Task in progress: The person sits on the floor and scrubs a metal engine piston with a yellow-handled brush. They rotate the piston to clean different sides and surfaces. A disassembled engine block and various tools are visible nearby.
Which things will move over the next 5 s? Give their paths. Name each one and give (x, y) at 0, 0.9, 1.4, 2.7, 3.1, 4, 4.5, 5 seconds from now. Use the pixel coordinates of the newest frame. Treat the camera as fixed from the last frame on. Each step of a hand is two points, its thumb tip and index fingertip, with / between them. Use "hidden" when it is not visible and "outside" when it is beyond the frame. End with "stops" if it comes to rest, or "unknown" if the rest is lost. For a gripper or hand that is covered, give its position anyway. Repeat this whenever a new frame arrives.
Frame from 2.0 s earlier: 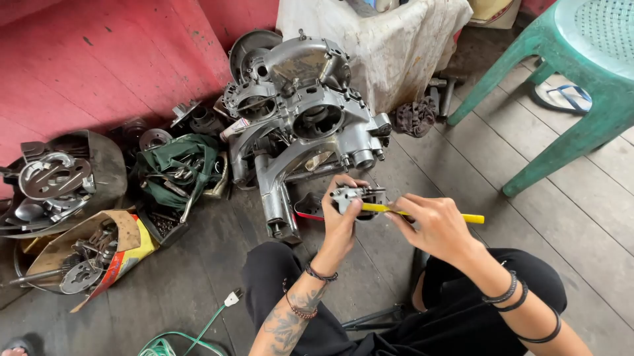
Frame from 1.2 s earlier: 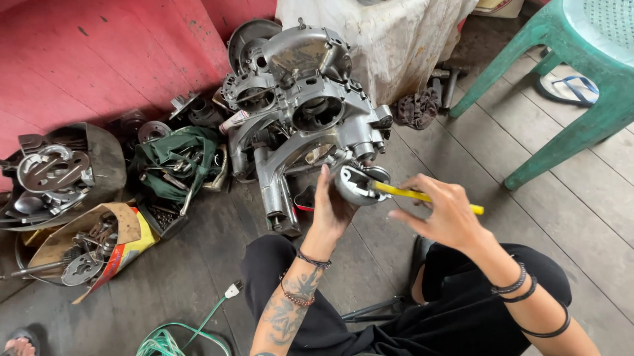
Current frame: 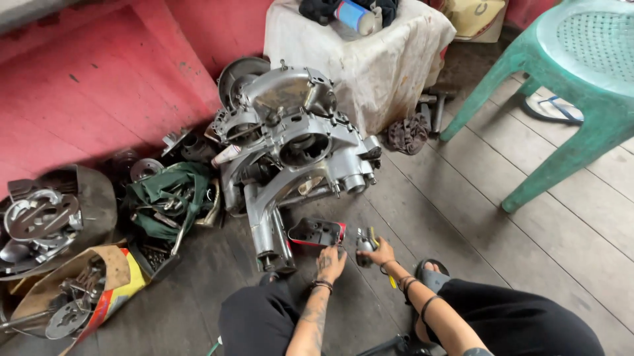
yellow-handled wire brush: (384, 263) (384, 251) (390, 224) (432, 216) (450, 195) (431, 208) (455, 189) (438, 197)
metal engine piston: (340, 254) (336, 270) (356, 191) (366, 211) (365, 213) (363, 211) (365, 223) (366, 222)
small metal gear selector housing: (366, 247) (369, 252) (380, 226) (365, 265) stops
left hand: (349, 250)/(340, 248) (339, 281)/(331, 254) (364, 204)/(347, 167) (340, 194)/(380, 167) (335, 199)/(372, 164) (337, 198)/(382, 176) (336, 215)/(389, 174) (346, 212)/(388, 177)
right hand: (356, 252)/(373, 240) (371, 252)/(381, 244) (377, 232)/(388, 225) (386, 243)/(417, 228) (402, 226)/(430, 213) (379, 237)/(411, 227) (411, 208)/(437, 200) (395, 222)/(423, 206)

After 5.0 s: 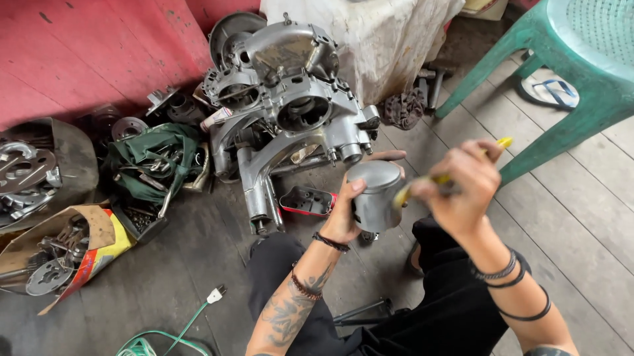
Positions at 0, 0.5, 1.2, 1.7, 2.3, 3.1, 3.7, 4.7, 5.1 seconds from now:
yellow-handled wire brush: (451, 174) (444, 192) (471, 164) (460, 203) (458, 193) (456, 190) (458, 179) (459, 166) (437, 186)
metal engine piston: (376, 196) (373, 203) (383, 190) (391, 201) (387, 201) (389, 199) (384, 194) (387, 196) (384, 191)
left hand: (360, 185)/(399, 154) (349, 187)/(402, 148) (410, 221)/(396, 157) (412, 216)/(410, 178) (405, 204)/(404, 173) (405, 197)/(404, 174) (402, 210)/(401, 170) (391, 212)/(403, 173) (393, 198)/(396, 167)
right hand: (410, 195)/(432, 183) (400, 219)/(424, 203) (443, 168)/(459, 177) (410, 219)/(424, 220) (409, 196)/(427, 207) (414, 185)/(431, 208) (423, 172)/(442, 197) (426, 155)/(444, 179) (397, 183)/(416, 203)

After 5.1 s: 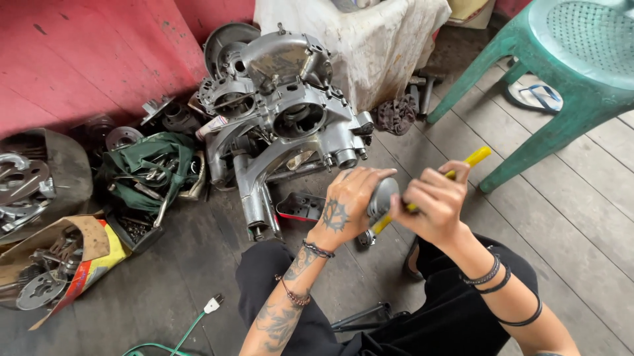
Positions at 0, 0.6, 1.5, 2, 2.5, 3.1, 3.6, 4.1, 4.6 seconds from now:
yellow-handled wire brush: (431, 191) (438, 163) (423, 180) (432, 173) (435, 173) (427, 177) (409, 161) (384, 183) (379, 189)
metal engine piston: (379, 197) (367, 195) (369, 198) (362, 195) (360, 190) (359, 186) (336, 188) (322, 188) (317, 195)
left hand: (389, 204)/(391, 174) (346, 158)/(385, 157) (361, 178)/(381, 166) (353, 178)/(374, 163) (357, 174)/(367, 158) (360, 172)/(361, 155) (328, 170)/(339, 157) (312, 174)/(326, 155) (308, 176)/(319, 163)
right hand: (392, 189)/(411, 208) (407, 169)/(425, 169) (381, 209)/(410, 191) (385, 197)/(413, 183) (383, 193)/(413, 181) (374, 199)/(406, 186) (358, 187)/(392, 172) (329, 221)/(360, 197) (328, 226)/(356, 203)

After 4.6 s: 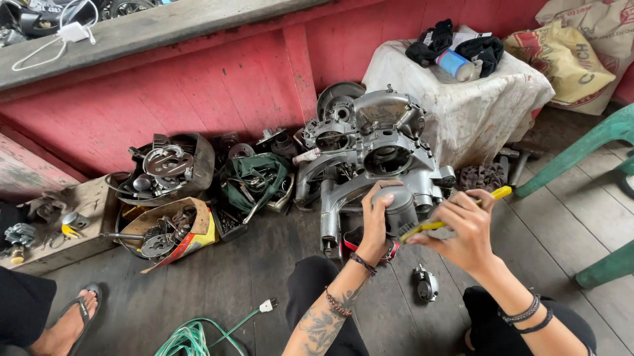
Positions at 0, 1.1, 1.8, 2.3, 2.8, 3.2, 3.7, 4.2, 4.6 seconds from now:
yellow-handled wire brush: (456, 217) (473, 203) (460, 213) (475, 206) (476, 210) (480, 205) (454, 223) (480, 203) (472, 209)
left hand: (395, 193)/(406, 186) (395, 207)/(407, 198) (395, 203)/(409, 193) (392, 205)/(407, 196) (399, 205)/(413, 196) (396, 205)/(411, 200) (393, 199)/(406, 191) (384, 192)/(404, 187) (384, 191)/(399, 182)
right hand: (403, 237)/(432, 227) (426, 222)/(453, 213) (414, 236)/(438, 223) (427, 227)/(456, 216) (428, 232)/(455, 220) (432, 229)/(454, 212) (407, 250)/(432, 233) (426, 223)/(457, 213) (417, 227)/(447, 216)

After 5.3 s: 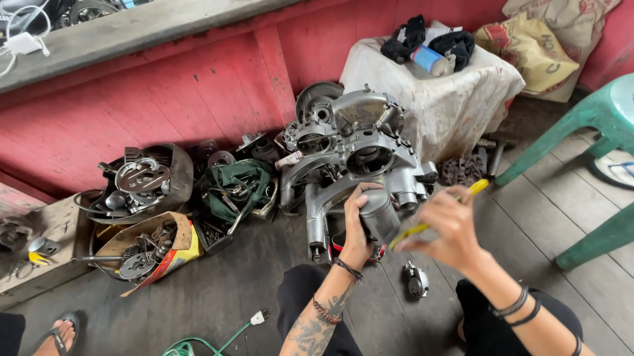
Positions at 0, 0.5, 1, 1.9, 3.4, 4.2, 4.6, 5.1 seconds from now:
yellow-handled wire brush: (439, 218) (435, 205) (444, 199) (421, 209) (432, 198) (433, 196) (430, 199) (419, 207)
left hand: (363, 197)/(379, 189) (370, 194)/(382, 187) (375, 191)/(389, 191) (372, 192)/(382, 189) (362, 194)/(375, 193) stops
right hand: (390, 249)/(418, 229) (389, 229)/(415, 216) (398, 220)/(424, 209) (377, 237)/(404, 222) (386, 223)/(413, 210) (388, 220)/(416, 208) (385, 223)/(412, 211) (375, 233)/(403, 219)

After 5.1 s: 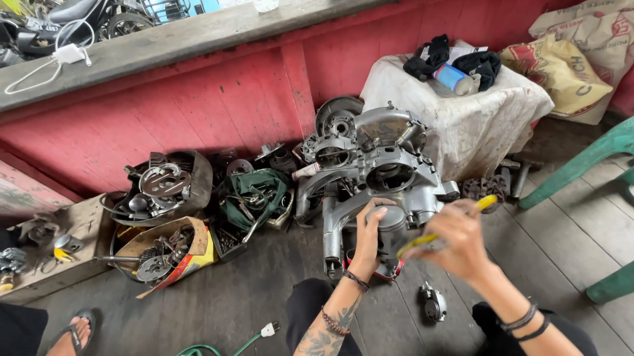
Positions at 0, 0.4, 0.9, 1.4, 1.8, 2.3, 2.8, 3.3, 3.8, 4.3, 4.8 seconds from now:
yellow-handled wire brush: (447, 228) (463, 217) (446, 229) (434, 238) (444, 233) (451, 228) (450, 229) (463, 217) (451, 229) (451, 233) (443, 230)
left hand: (388, 209)/(399, 207) (390, 211)/(402, 211) (389, 209)/(399, 209) (387, 207)/(393, 207) (376, 206)/(389, 207) (370, 206)/(387, 207) (376, 206)/(393, 209) (377, 205)/(397, 206) (385, 205)/(405, 208) (393, 203)/(413, 206) (373, 207)/(393, 209)
right hand: (400, 253)/(429, 239) (414, 237)/(442, 227) (400, 253)/(427, 240) (391, 266)/(415, 250) (398, 259)/(427, 245) (406, 252)/(434, 240) (406, 251)/(434, 240) (414, 234)/(443, 226) (407, 254)/(434, 241) (406, 260)/(431, 247) (400, 258)/(427, 241)

